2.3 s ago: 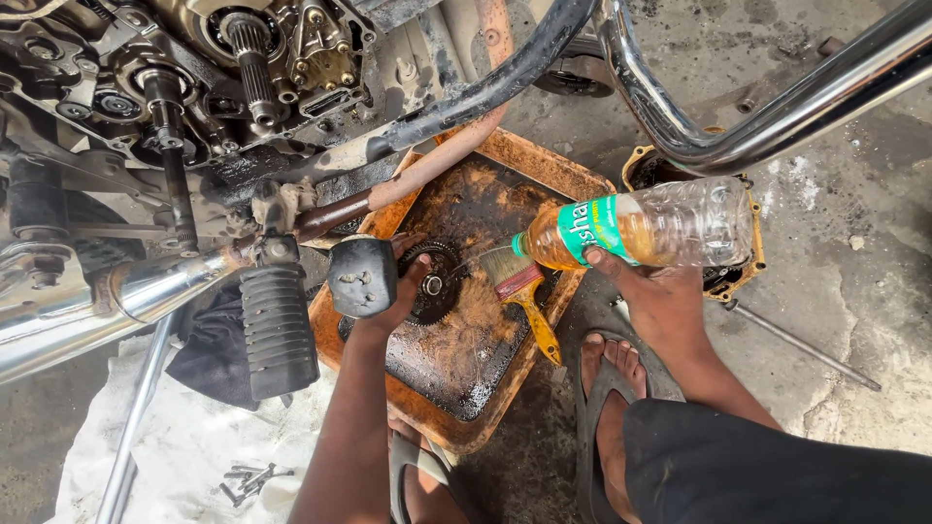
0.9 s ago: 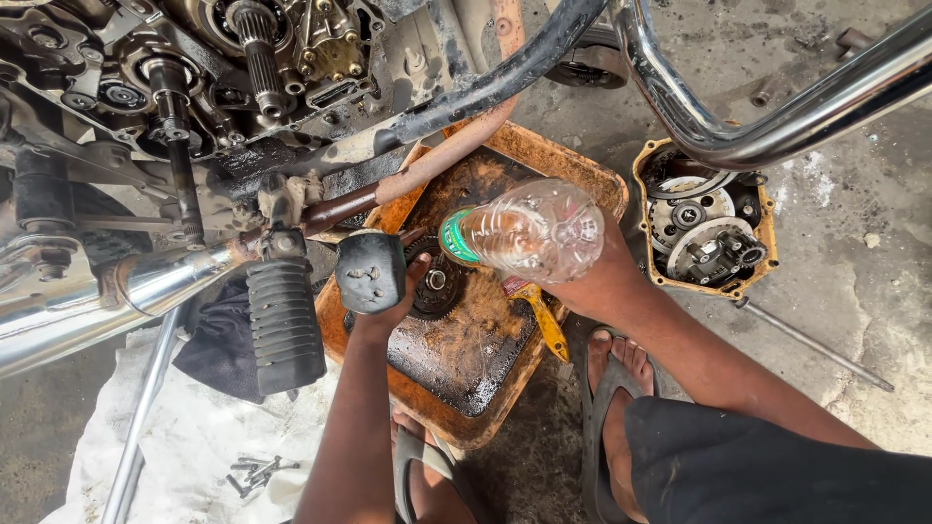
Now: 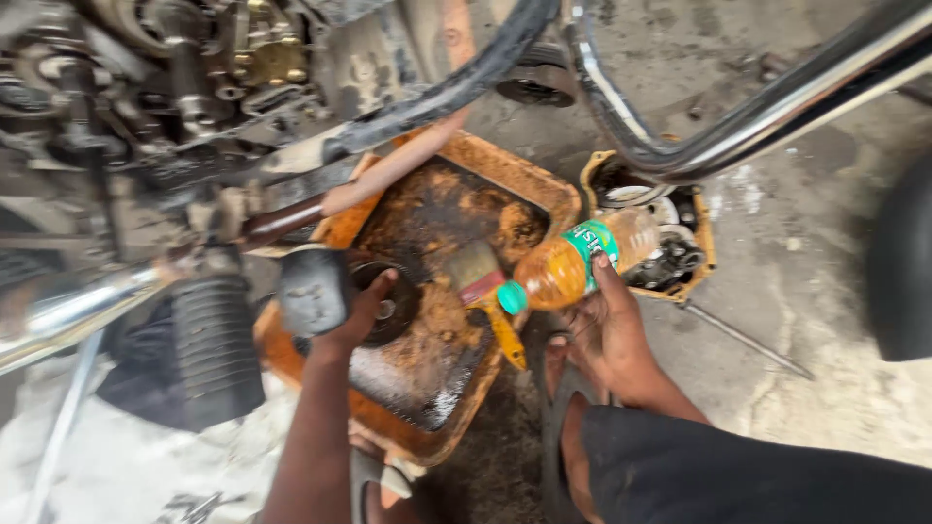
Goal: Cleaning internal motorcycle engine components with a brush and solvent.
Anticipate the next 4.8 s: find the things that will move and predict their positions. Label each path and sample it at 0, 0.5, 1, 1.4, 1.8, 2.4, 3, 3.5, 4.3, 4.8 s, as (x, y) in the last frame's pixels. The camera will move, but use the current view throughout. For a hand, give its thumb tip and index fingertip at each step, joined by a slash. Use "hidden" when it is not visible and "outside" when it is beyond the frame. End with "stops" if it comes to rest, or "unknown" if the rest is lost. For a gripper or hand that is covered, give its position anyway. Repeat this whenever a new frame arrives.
plastic solvent bottle with green label: (582, 259) (830, 360) (712, 374) (696, 341) stops
yellow-handled paintbrush: (488, 298) (488, 298) (488, 298) (488, 298) (484, 291) (429, 248) (434, 240) (403, 233) (433, 223) (400, 230)
round metal clutch housing with gear: (382, 304) (379, 310) (381, 306) (379, 304) (384, 303) (365, 310) (357, 314) (363, 316) (378, 304) (380, 298)
left hand: (393, 272)/(363, 256) (391, 267)/(378, 259) (330, 274)/(346, 261) (342, 286)/(350, 274) (339, 285)/(349, 276) (398, 320)/(332, 297) (385, 328)/(336, 297) (402, 345)/(296, 314) (404, 336)/(383, 302) (411, 335)/(388, 305)
right hand: (605, 259)/(585, 253) (807, 319)/(807, 304) (692, 379)/(688, 334) (562, 358)/(546, 296) (500, 343)/(480, 312) (430, 241)/(430, 251) (431, 229)/(430, 240) (389, 242)/(395, 255) (427, 242)/(418, 236) (403, 214)/(404, 223)

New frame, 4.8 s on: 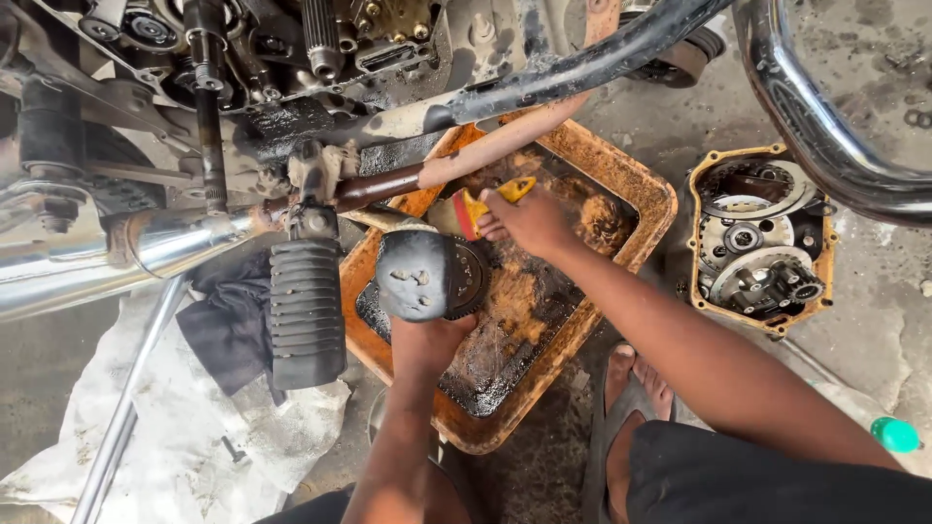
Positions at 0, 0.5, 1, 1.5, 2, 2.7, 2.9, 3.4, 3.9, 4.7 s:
yellow-handled paintbrush: (481, 208) (502, 209) (503, 216) (503, 233) (516, 184) (532, 242) (533, 254) (529, 256) (510, 274) (541, 249)
round metal clutch housing with gear: (453, 277) (453, 288) (458, 282) (450, 289) (455, 273) (471, 257) (472, 261) (476, 264) (470, 268) (476, 242)
left hand: (479, 320)/(460, 286) (480, 324)/(446, 290) (480, 324)/(459, 287) (479, 324)/(454, 287) (496, 293)/(466, 262) (434, 256)/(466, 248) (436, 256)/(467, 251) (423, 245)/(464, 241) (425, 229)/(459, 230) (434, 214)/(461, 214)
right hand: (490, 192)/(487, 202) (513, 192)/(510, 210) (500, 230)/(506, 245) (514, 244)/(507, 231) (529, 175)/(519, 184) (570, 240)/(547, 243) (569, 237)/(547, 250) (553, 272)/(538, 253) (518, 303)/(513, 285) (561, 226)/(552, 232)

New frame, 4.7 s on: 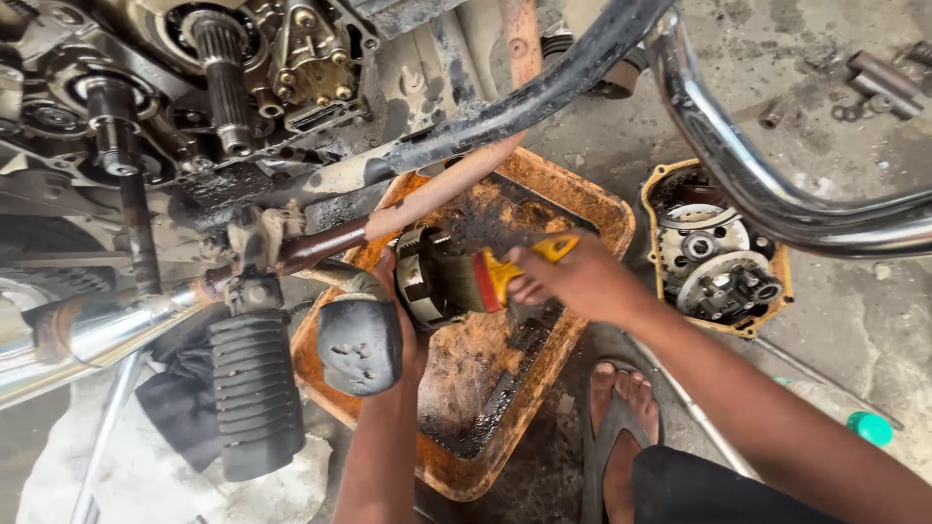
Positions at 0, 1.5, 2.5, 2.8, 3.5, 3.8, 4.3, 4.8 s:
yellow-handled paintbrush: (502, 272) (472, 206) (489, 271) (490, 267) (510, 269) (504, 294) (487, 248) (467, 279)
round metal clutch housing with gear: (433, 277) (392, 274) (409, 271) (417, 267) (423, 267) (421, 266) (431, 263) (418, 272)
left hand: (383, 255)/(414, 249) (363, 284)/(384, 262) (365, 289)/(387, 273) (365, 283)/(385, 265) (365, 264)/(377, 242) (378, 251)/(385, 240) (374, 267)/(389, 251) (378, 281)/(405, 263)
right hand: (515, 251)/(509, 256) (487, 235)/(475, 212) (499, 254)/(497, 271) (512, 284)/(496, 266) (517, 299)/(501, 277) (511, 286)/(507, 263) (495, 270)/(488, 253) (517, 237)/(498, 252)

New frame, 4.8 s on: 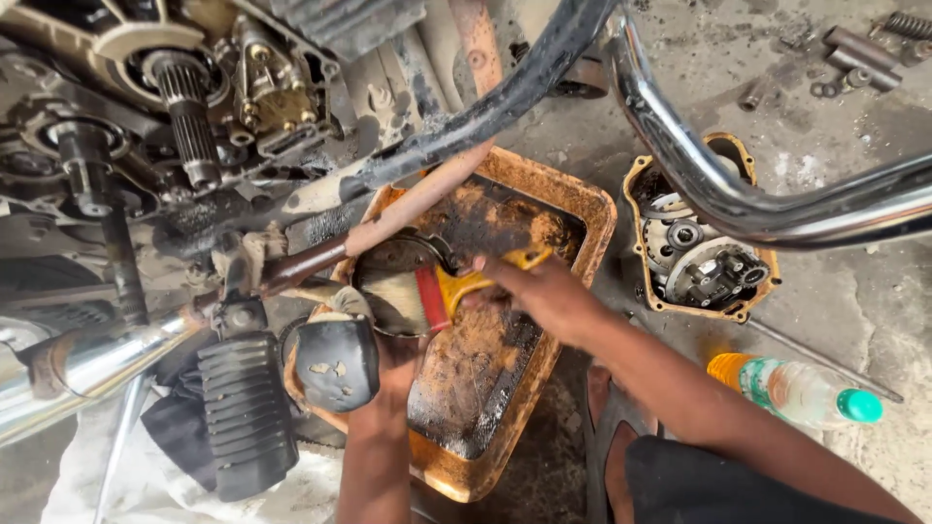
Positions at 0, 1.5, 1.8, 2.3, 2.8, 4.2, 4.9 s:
plastic solvent bottle with green label: (792, 389) (792, 389) (792, 389) (792, 389) (816, 421) (480, 329) (451, 296)
yellow-handled paintbrush: (451, 288) (477, 281) (520, 260) (502, 312) stops
round metal clutch housing with gear: (403, 284) (428, 291) (426, 291) (436, 308) (433, 335) (440, 326) (441, 324)
left hand: (363, 296)/(391, 276) (373, 274)/(417, 265) (389, 266)/(409, 265) (468, 309)/(429, 286) (473, 336)/(410, 304) (424, 298)/(435, 301) (414, 293)/(424, 290)
right hand: (494, 244)/(478, 259) (481, 308)/(470, 282) (515, 298)/(510, 271) (724, 357)/(717, 308) (786, 430)/(798, 369) (498, 322)/(504, 281) (471, 309)/(483, 263)

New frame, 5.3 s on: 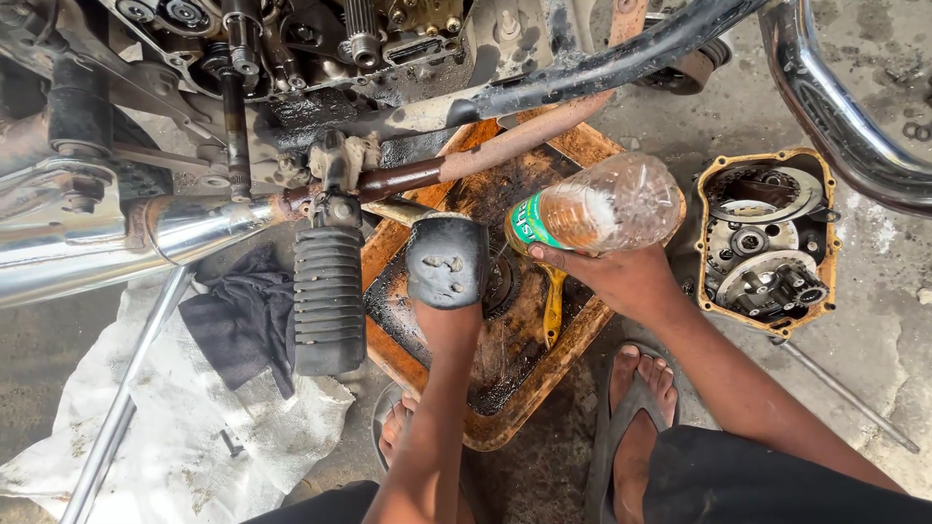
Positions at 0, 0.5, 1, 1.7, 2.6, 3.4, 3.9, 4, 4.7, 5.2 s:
plastic solvent bottle with green label: (594, 213) (550, 170) (532, 176) (558, 196) (528, 187) (559, 170) (596, 154) (624, 146) (629, 191) (629, 180)
round metal clutch housing with gear: (488, 282) (482, 274) (482, 279) (480, 279) (480, 278) (484, 274) (485, 268) (487, 262) stops
left hand: (480, 265)/(459, 258) (508, 293)/(449, 287) (512, 310)/(430, 291) (502, 319)/(448, 302) (502, 314)/(439, 297) (512, 310)/(469, 275) (525, 290)/(474, 261) (522, 283)/(478, 256) (452, 266)/(458, 262) (447, 263)/(462, 261)
right hand: (539, 260)/(550, 227) (512, 225)/(529, 180) (507, 246)/(532, 186) (529, 262)/(551, 196) (507, 253)/(522, 194) (539, 222)/(544, 180) (552, 216)/(574, 167) (565, 209)/(582, 165) (570, 221)/(583, 192) (562, 215)/(576, 181)

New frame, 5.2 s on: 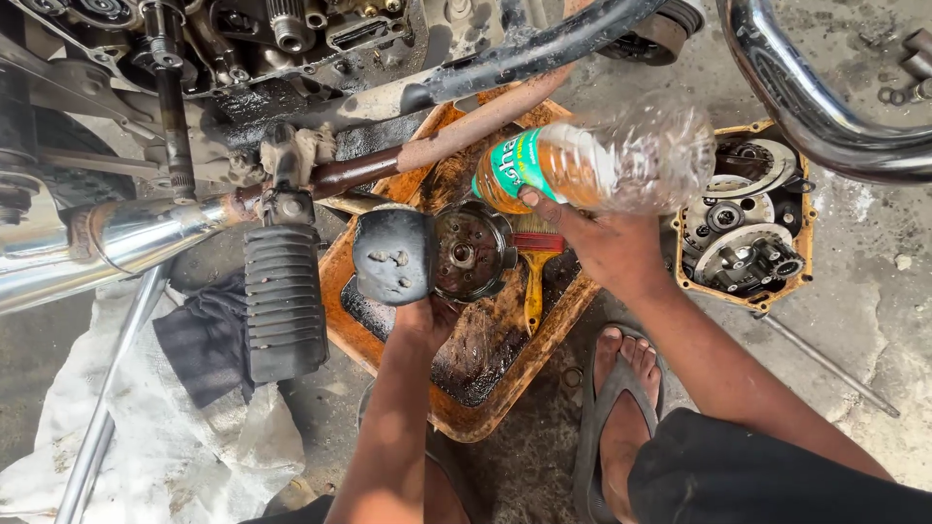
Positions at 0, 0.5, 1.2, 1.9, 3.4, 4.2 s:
plastic solvent bottle with green label: (594, 164) (585, 136) (603, 132) (590, 149) (560, 173) (575, 183)
round metal clutch housing with gear: (467, 252) (465, 255) (472, 258) (477, 252) (477, 268) (471, 231)
left hand: (428, 258)/(443, 255) (442, 227)/(435, 228) (436, 261)/(442, 256) (440, 254)/(451, 251) (430, 251)/(445, 256) (428, 216)/(436, 215)
right hand: (532, 204)/(545, 168) (525, 192)/(538, 154) (545, 180)/(569, 139) (535, 199)/(548, 158) (510, 244)/(516, 186) (543, 244)/(547, 194)

